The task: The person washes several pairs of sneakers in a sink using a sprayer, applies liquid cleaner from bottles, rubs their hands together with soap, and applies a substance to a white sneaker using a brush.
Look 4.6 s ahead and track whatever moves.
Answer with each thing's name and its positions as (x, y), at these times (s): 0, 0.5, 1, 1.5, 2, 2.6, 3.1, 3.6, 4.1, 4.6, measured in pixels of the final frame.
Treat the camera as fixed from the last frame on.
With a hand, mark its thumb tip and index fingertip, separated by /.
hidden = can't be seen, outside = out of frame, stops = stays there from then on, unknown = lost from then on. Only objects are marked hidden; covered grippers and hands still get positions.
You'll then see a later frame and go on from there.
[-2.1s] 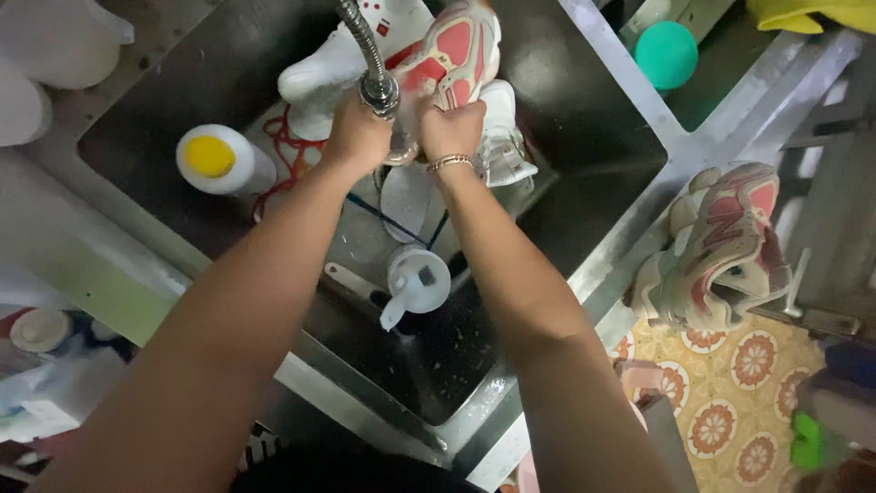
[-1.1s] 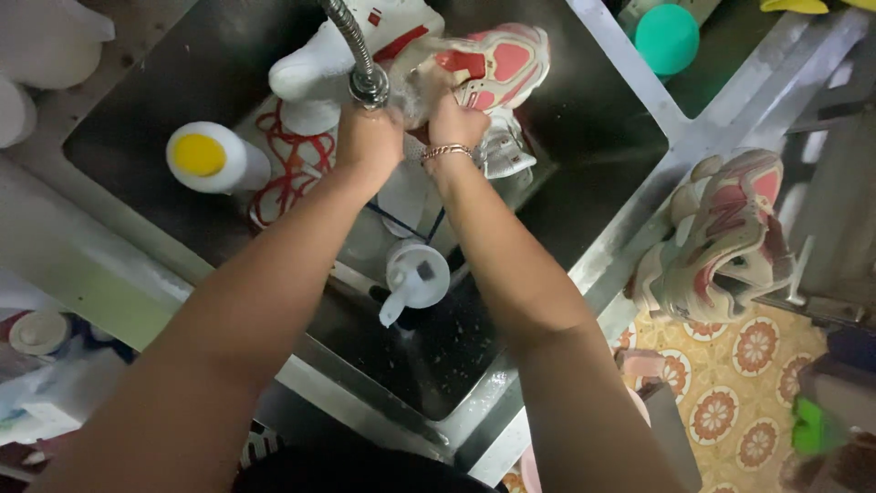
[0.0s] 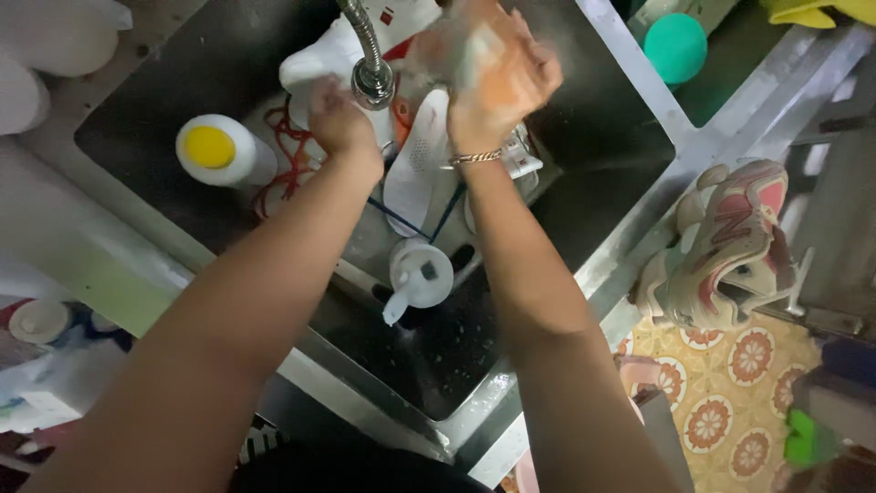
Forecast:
pink and beige sneaker: (482, 62) (424, 164) (466, 155) (475, 145) (478, 137) (449, 175) (438, 181) (516, 146) (367, 236) (573, 377)
chrome flexible faucet sprayer: (372, 79) (438, 108) (450, 132) (450, 134) (454, 137) (453, 122) (448, 118) (358, 90) stops
left hand: (338, 76)/(355, 74) (423, 91)/(439, 60) (429, 111)/(446, 76) (425, 118)/(455, 78) (428, 122)/(459, 80) (436, 111)/(452, 66) (436, 101)/(456, 68) (418, 170)/(377, 140) (440, 236)/(424, 187) (504, 311)/(540, 261)
right hand: (470, 59)/(530, 45) (434, 125)/(408, 128) (482, 188)/(462, 150) (486, 172)/(479, 130) (491, 172)/(489, 125) (467, 197)/(449, 166) (445, 223)/(480, 174) (462, 208)/(551, 168) (344, 365)/(400, 273) (592, 474)/(580, 391)

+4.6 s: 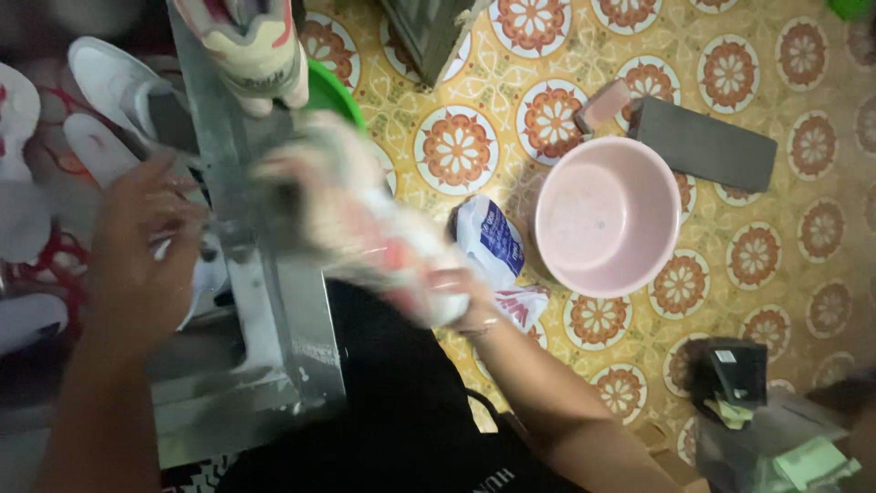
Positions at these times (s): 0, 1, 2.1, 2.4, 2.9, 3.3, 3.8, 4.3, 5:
pink and beige sneaker: (249, 48) (277, 84) (53, 230) (83, 230) (161, 199) (252, 200) (253, 205) stops
white scrub brush: hidden hidden (277, 236) (281, 231) (290, 217) (309, 211) (310, 237) (312, 181) (318, 232)
left hand: (198, 227)/(161, 159) (316, 231)/(306, 205) (24, 293)/(30, 246) (32, 298)/(61, 252) (125, 248)/(142, 212) (229, 229)/(252, 207) stops
right hand: (430, 286)/(400, 222) (428, 130)/(411, 101) (244, 233)/(258, 212) (276, 241)/(261, 219) (291, 255)/(274, 221) (313, 254)/(282, 231) (306, 260)/(286, 241) (306, 230)/(284, 205) (304, 249)/(296, 218)

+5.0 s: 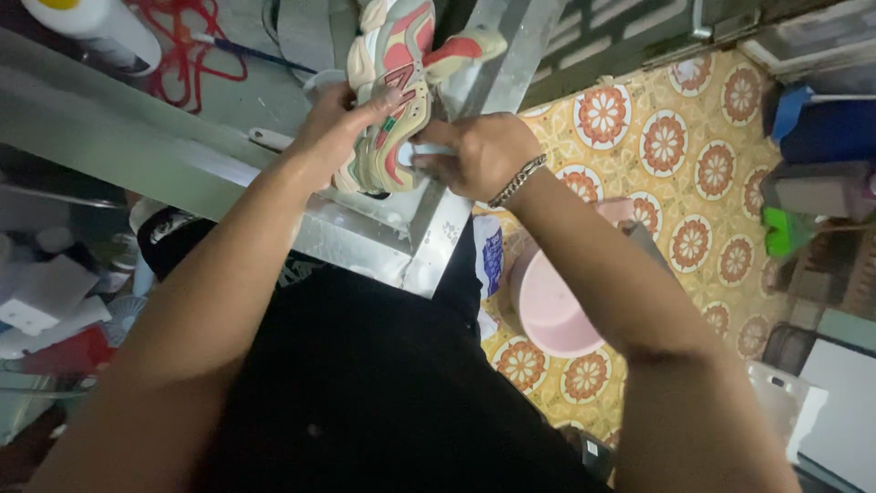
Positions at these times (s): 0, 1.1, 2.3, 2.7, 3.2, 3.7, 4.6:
pink and beige sneaker: (390, 99) (398, 96) (422, 92) outside outside outside outside
white scrub brush: (422, 152) (445, 141) hidden (452, 98) (345, 82) (377, 11) (407, 5)
left hand: (393, 100)/(395, 97) (398, 109)/(400, 104) (418, 124)/(406, 93) (307, 19)/(294, 4) outside outside outside
right hand: (431, 154)/(440, 124) (452, 163)/(456, 135) (427, 172)/(429, 174) (446, 147)/(458, 95) (360, 94)/(364, 84) (409, 29)/(396, 16) (341, 119)/(338, 112)

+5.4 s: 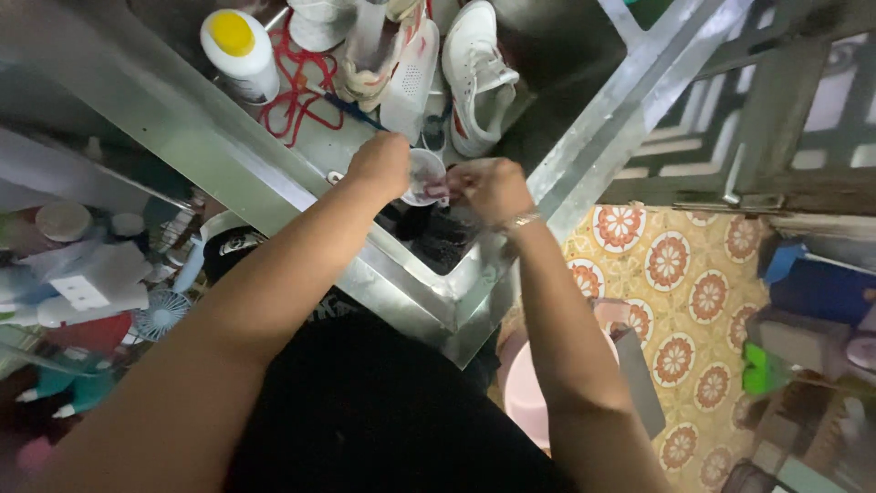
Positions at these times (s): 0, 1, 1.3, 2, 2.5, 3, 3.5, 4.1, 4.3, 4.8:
dark pink shoelace: (438, 189) hidden hidden (449, 176) (501, 141) (538, 166) (530, 155) (441, 102) (390, 59) (452, 101)
left hand: (399, 171)/(400, 159) (382, 52)/(397, 84) (344, 25)/(375, 69) (445, 95)/(442, 98) (477, 112)/(481, 142) (494, 196)/(493, 183) (493, 197)/(494, 172) (473, 110)/(470, 138) (411, 53)/(414, 80) (456, 108)/(440, 112)
right hand: (460, 184)/(453, 177) (440, 177)/(436, 170) (401, 187)/(404, 181) (471, 177)/(469, 174) (556, 128)/(550, 128) (605, 127)/(595, 138) (581, 115)/(571, 121) (447, 177)/(460, 158) (466, 168)/(463, 170) (477, 94)/(494, 61)

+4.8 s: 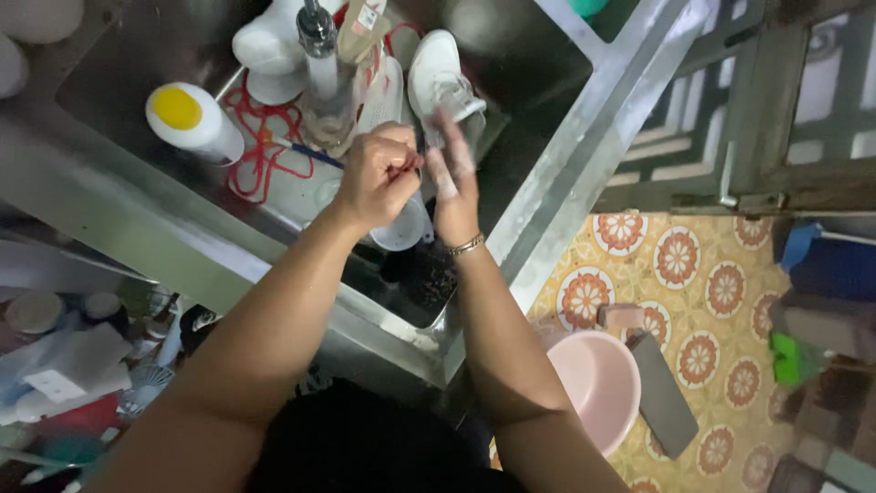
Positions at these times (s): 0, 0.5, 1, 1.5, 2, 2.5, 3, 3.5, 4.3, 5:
dark pink shoelace: (408, 164) (473, 102) (486, 105) hidden hidden hidden hidden hidden hidden hidden
left hand: (413, 171)/(396, 176) (481, 131)/(475, 63) (456, 108)/(472, 104) (463, 97)/(495, 94) (456, 108)/(493, 106) (434, 102)/(481, 93) (414, 111)/(479, 96) (434, 105)/(477, 101) (398, 91)/(448, 92) (405, 97)/(447, 88)
right hand: (434, 153)/(451, 114) (510, 71)/(478, 86) (527, 50)/(520, 98) (467, 86)/(473, 71) (444, 115)/(447, 66) (427, 143)/(416, 102) (430, 130)/(433, 96) (439, 112)/(454, 51) (408, 126)/(420, 70) (399, 118)/(401, 65)

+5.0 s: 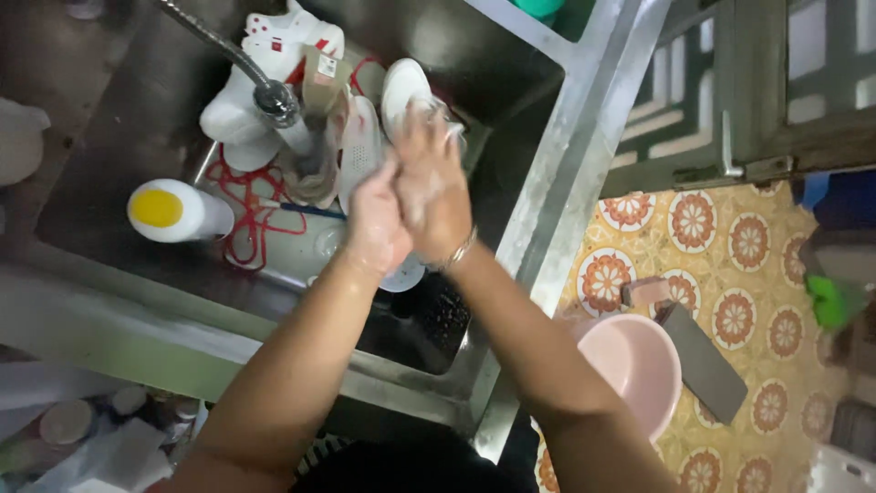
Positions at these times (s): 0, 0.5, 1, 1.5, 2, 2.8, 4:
chrome flexible faucet sprayer: (276, 103) (276, 103) (276, 103) (276, 103) (276, 103) (289, 92) (308, 90)
left hand: (390, 154)/(430, 132) (369, 159)/(429, 119) (422, 157)/(450, 154) (390, 145)/(439, 135) (347, 133)/(420, 111) (297, 76)/(296, 61) (299, 82)/(322, 90)
right hand: (387, 177)/(382, 125) (376, 223)/(366, 163) (392, 193)/(396, 143) (396, 174)/(404, 107) (390, 197)/(380, 151) (460, 117)/(450, 144) (385, 127)/(371, 128)

